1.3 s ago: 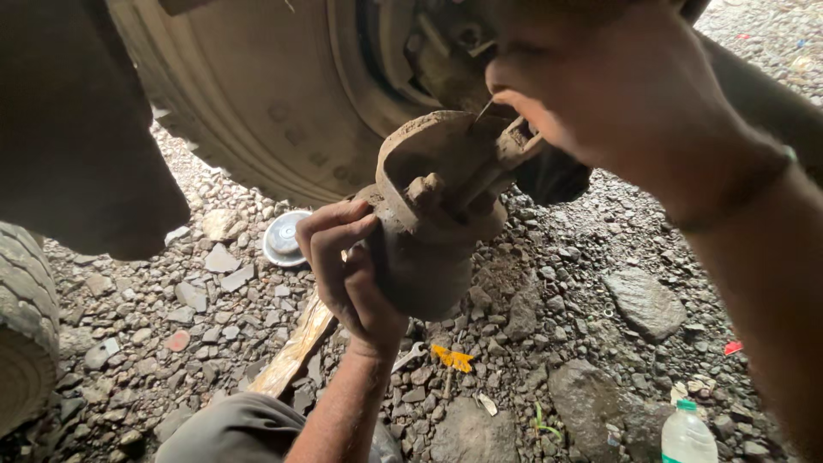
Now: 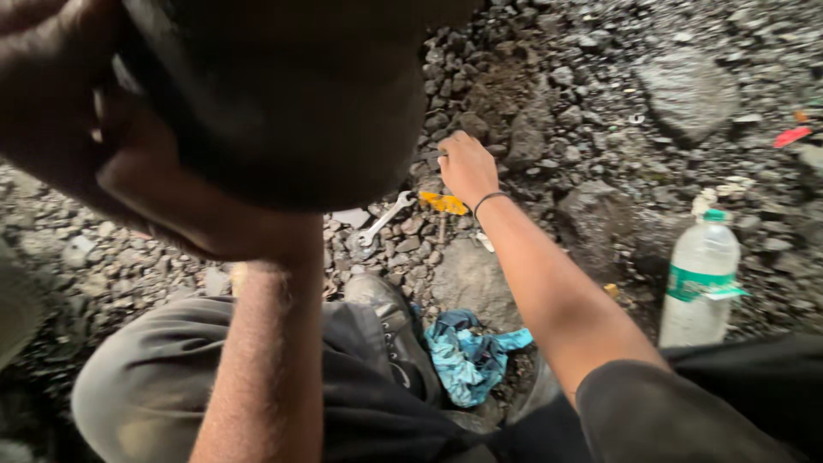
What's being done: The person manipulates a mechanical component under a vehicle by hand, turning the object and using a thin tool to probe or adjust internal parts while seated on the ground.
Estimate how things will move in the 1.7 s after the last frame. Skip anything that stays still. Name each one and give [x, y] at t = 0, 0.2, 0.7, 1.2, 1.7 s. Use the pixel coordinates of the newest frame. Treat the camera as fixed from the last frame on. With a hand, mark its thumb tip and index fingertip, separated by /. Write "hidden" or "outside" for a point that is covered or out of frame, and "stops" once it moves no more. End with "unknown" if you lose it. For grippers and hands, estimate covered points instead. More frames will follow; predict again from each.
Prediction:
left hand: [134, 123]/[100, 67] [126, 118]/[93, 64] [147, 110]/[119, 60] [61, 112]/[27, 48] [38, 174]/[26, 108]
right hand: [441, 156]/[441, 148] [433, 151]/[430, 146] [436, 144]/[435, 143] [474, 144]/[473, 133] [503, 93]/[450, 50]

